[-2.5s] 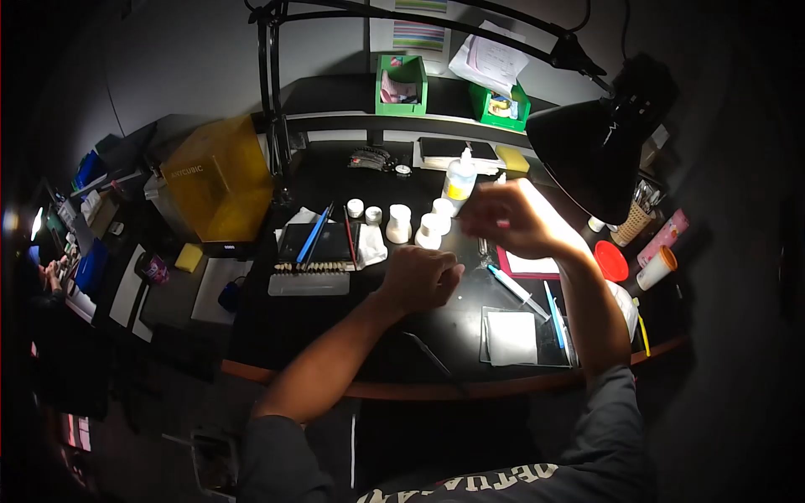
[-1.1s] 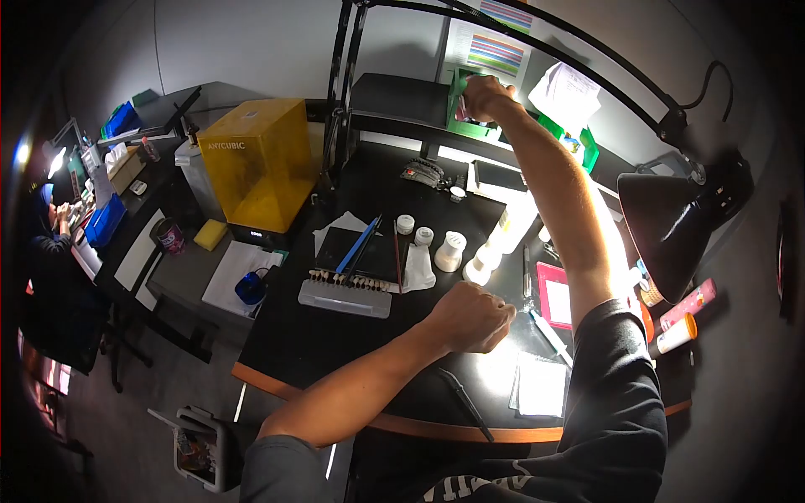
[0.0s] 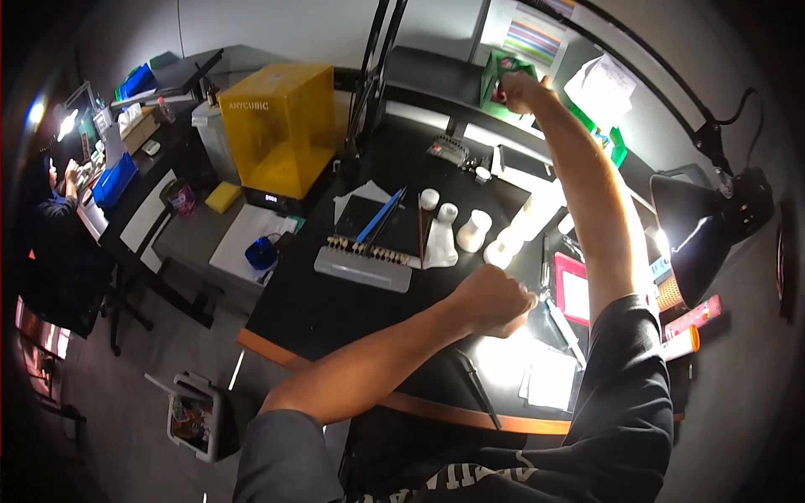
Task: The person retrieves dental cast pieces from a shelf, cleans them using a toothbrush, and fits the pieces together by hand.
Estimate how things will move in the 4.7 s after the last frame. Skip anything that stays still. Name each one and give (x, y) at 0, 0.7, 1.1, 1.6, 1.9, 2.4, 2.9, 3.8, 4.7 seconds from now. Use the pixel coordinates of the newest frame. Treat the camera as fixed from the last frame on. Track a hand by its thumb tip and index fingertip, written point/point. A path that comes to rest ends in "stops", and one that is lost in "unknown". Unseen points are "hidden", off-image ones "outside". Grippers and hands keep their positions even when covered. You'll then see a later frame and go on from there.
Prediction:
blue dental cast piece: hidden hidden hidden (543, 298) (540, 304) (538, 308) (530, 294) (538, 305) (511, 277)
blue dental cast piece: hidden hidden hidden (552, 308) (563, 311) (528, 342) (544, 333) (555, 310) (527, 288)
left hand: (515, 313)/(507, 308) (533, 289)/(517, 292) (526, 261)/(534, 262) (538, 297)/(541, 297) (539, 292)/(547, 290) (541, 297)/(554, 292) (533, 287)/(542, 284) (558, 327)/(560, 317) (529, 289)/(528, 286)
right hand: (496, 102)/(503, 97) (520, 92)/(515, 93) (547, 282)/(540, 273) (553, 314)/(555, 296) (571, 308)/(570, 292) (540, 332)/(544, 320) (565, 330)/(559, 333) (568, 327)/(558, 331) (706, 280)/(706, 276)

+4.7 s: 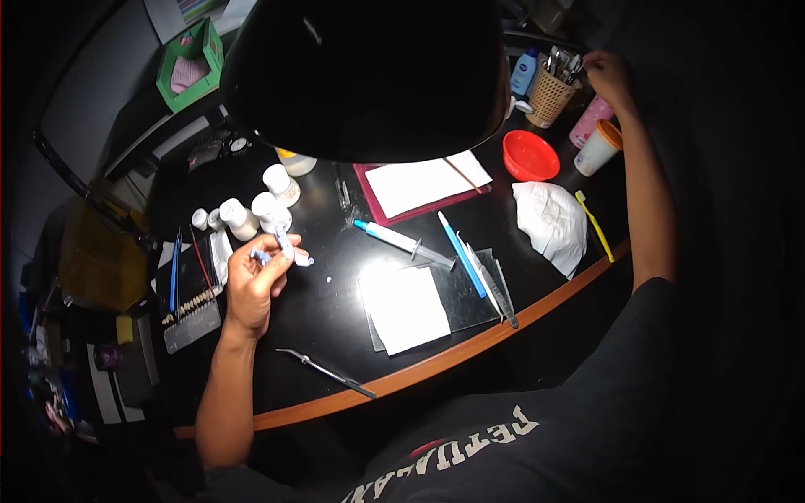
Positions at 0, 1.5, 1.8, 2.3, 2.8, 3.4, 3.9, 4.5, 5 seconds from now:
yellow toothbrush: (595, 226) (408, 445) (359, 439) (355, 438) (360, 436) (366, 437) (363, 442) (372, 431) (365, 438)
blue dental cast piece: (260, 257) (320, 486) (326, 481) (323, 481) (330, 485) (332, 483) (337, 480) (338, 481) (344, 480)
blue dental cast piece: (291, 249) (339, 464) (340, 461) (332, 461) (336, 461) (345, 460) (352, 459) (346, 457) (343, 457)
left hand: (287, 251)/(297, 242) (348, 473)/(340, 461) (347, 465)/(340, 453) (339, 462)/(331, 453) (343, 464)/(333, 457) (350, 466)/(342, 454) (357, 462)/(349, 450) (355, 461)/(343, 451) (350, 463)/(340, 455)
right hand: (584, 63)/(581, 58) (425, 445)/(409, 446) (373, 446)/(363, 443) (370, 441)/(356, 440) (375, 437)/(361, 437) (381, 439)/(369, 437) (378, 443)/(366, 442) (387, 434)/(375, 433) (381, 439)/(369, 438)

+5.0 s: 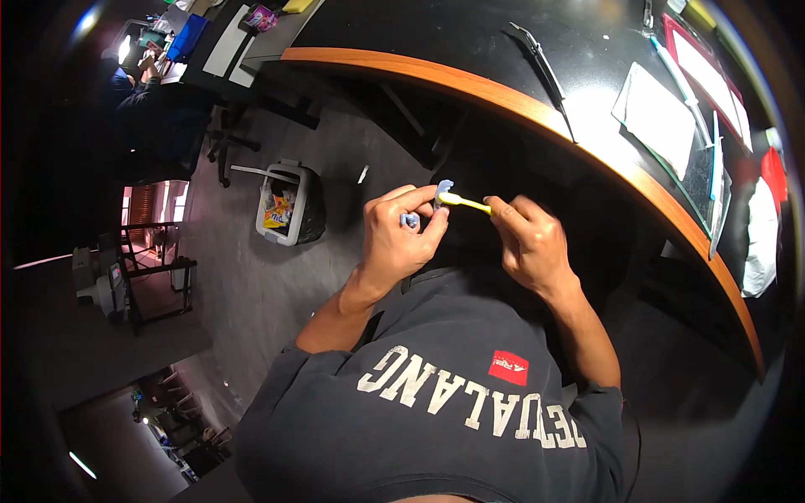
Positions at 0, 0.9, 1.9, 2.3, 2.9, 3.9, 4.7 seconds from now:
yellow toothbrush: (479, 206) (487, 210) (489, 193) (503, 182) (483, 191) (480, 202) (476, 182)
blue dental cast piece: (410, 220) (388, 209) (391, 205) (385, 193) (395, 196) (415, 210) (431, 221)
blue dental cast piece: (443, 195) (429, 198) (431, 197) (425, 189) (435, 193) (441, 203) (445, 199)
left hand: (441, 209)/(443, 189) (430, 205)/(435, 188) (433, 205)/(439, 188) (414, 190)/(438, 176) (426, 197)/(445, 176) (439, 211)/(447, 186) (441, 218)/(448, 211)
right hand: (496, 221)/(490, 205) (502, 223)/(495, 208) (504, 212)/(501, 193) (509, 205)/(506, 180) (498, 215)/(494, 190) (480, 219)/(482, 214) (452, 203)/(447, 208)

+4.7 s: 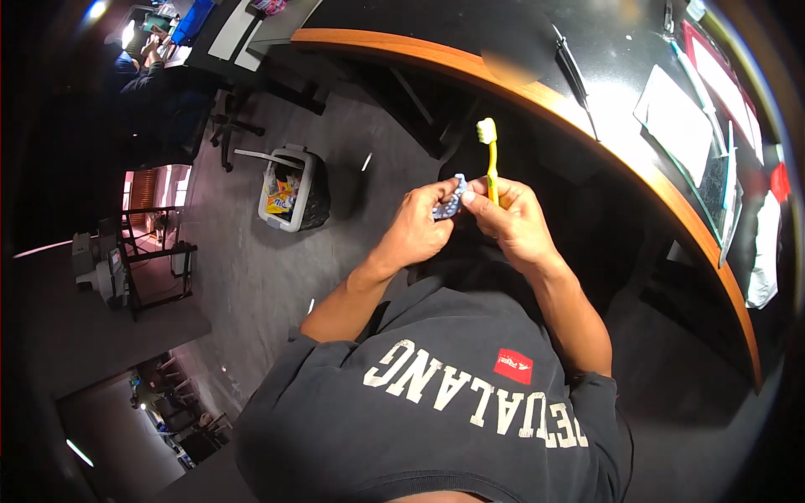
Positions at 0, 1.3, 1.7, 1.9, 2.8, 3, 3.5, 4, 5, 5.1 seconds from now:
yellow toothbrush: (493, 174) (445, 179) (475, 159) (468, 169) (471, 182) (484, 169) (489, 162) (488, 166) (524, 186) (524, 185)
blue dental cast piece: (443, 211) (421, 159) (424, 164) (430, 167) (436, 170) (443, 174) (435, 165) (441, 175) (463, 187) (464, 187)
blue dental cast piece: (459, 190) (363, 175) (368, 175) (375, 173) (379, 180) (381, 174) (384, 169) (385, 177) (436, 195) (432, 196)
left hand: (453, 209)/(460, 202) (407, 175)/(377, 187) (410, 177)/(380, 189) (411, 176)/(389, 189) (430, 180)/(398, 193) (429, 181)/(397, 190) (415, 170)/(398, 183) (434, 183)/(402, 191) (449, 194)/(454, 178) (449, 193)/(459, 183)
right hand: (468, 194)/(462, 199) (460, 190)/(461, 184) (479, 176)/(477, 166) (477, 181)/(477, 171) (481, 195)/(479, 184) (490, 183)/(489, 171) (498, 176)/(492, 172) (494, 178)/(489, 176) (487, 191)/(484, 178) (486, 191)/(485, 179)

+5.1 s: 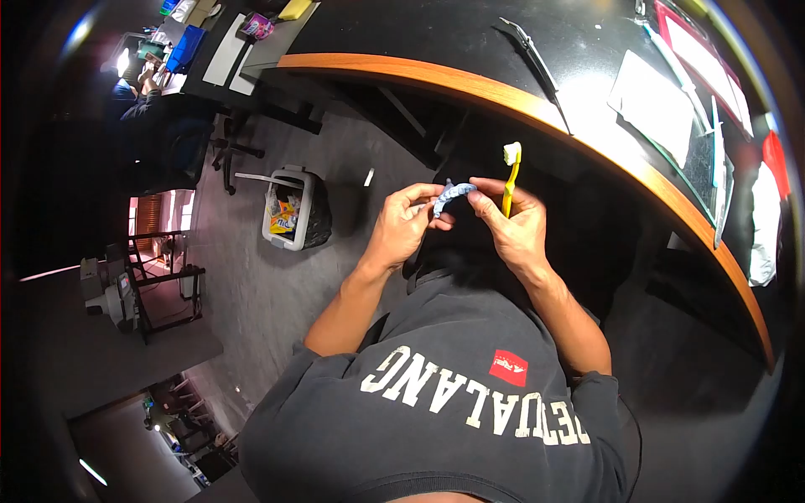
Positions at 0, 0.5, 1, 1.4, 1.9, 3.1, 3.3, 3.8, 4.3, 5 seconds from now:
yellow toothbrush: (509, 187) (489, 198) (725, 290) (776, 282) (775, 289) stops
blue dental cast piece: (450, 195) (457, 223) (452, 217) (443, 192) (518, 69) (662, 2) (671, 19) (675, 43) (693, 43) (684, 47)
blue dental cast piece: (421, 206) (438, 213) (431, 204) (414, 176) (476, 46) (634, 6) (650, 9) (652, 14) (647, 13) (646, 16)
left hand: (437, 202)/(446, 191) (440, 221)/(452, 213) (440, 220)/(434, 206) (424, 197)/(419, 185) (488, 72)/(488, 65) outside (664, 16)/(662, 12) (666, 30)/(661, 28) (660, 32)/(657, 25) (656, 30)/(656, 23)
right hand: (471, 196)/(470, 185) (478, 211)/(475, 206) (721, 291)/(737, 275) (772, 286)/(775, 288) (734, 200)/(736, 177) (672, 15)/outside (685, 28)/(673, 11) (689, 47)/(687, 41) (702, 45)/(703, 35) (695, 45)/(688, 30)

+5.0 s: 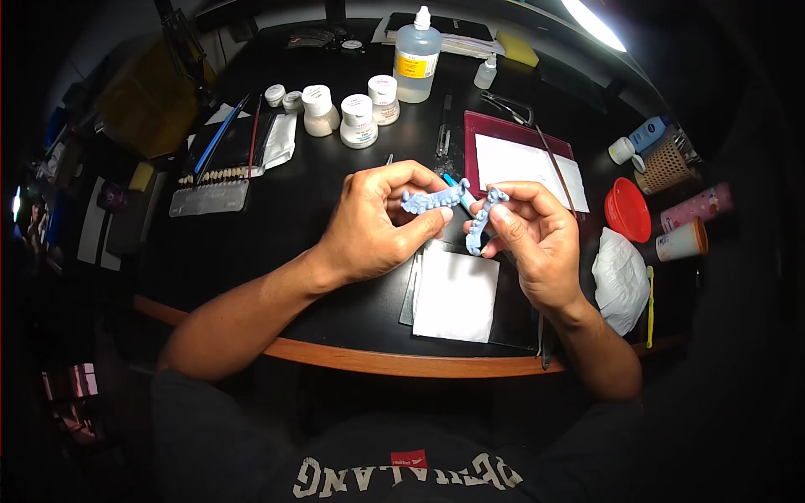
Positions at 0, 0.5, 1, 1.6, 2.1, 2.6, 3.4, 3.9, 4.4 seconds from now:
blue dental cast piece: (481, 221) (470, 236) (471, 232) (465, 234) (464, 235) (469, 232) (475, 227) (477, 227) (470, 224)
blue dental cast piece: (434, 200) (440, 210) (458, 212) (457, 208) (457, 216) (461, 224) (463, 219) (462, 220) (468, 213)
left hand: (445, 217)/(448, 199) (440, 224)/(455, 194) (446, 214)/(465, 202) (454, 229)/(457, 205) (456, 239)/(458, 211) (456, 231)/(468, 213) (460, 245)/(465, 208) (457, 245)/(462, 210) (454, 228)/(459, 175)
right hand: (495, 212)/(489, 188) (485, 221)/(470, 202) (487, 220)/(475, 200) (482, 228)/(480, 204) (480, 231)/(482, 207) (487, 222)/(488, 201) (485, 230)/(488, 208) (483, 236)/(487, 211) (490, 241)/(500, 207)

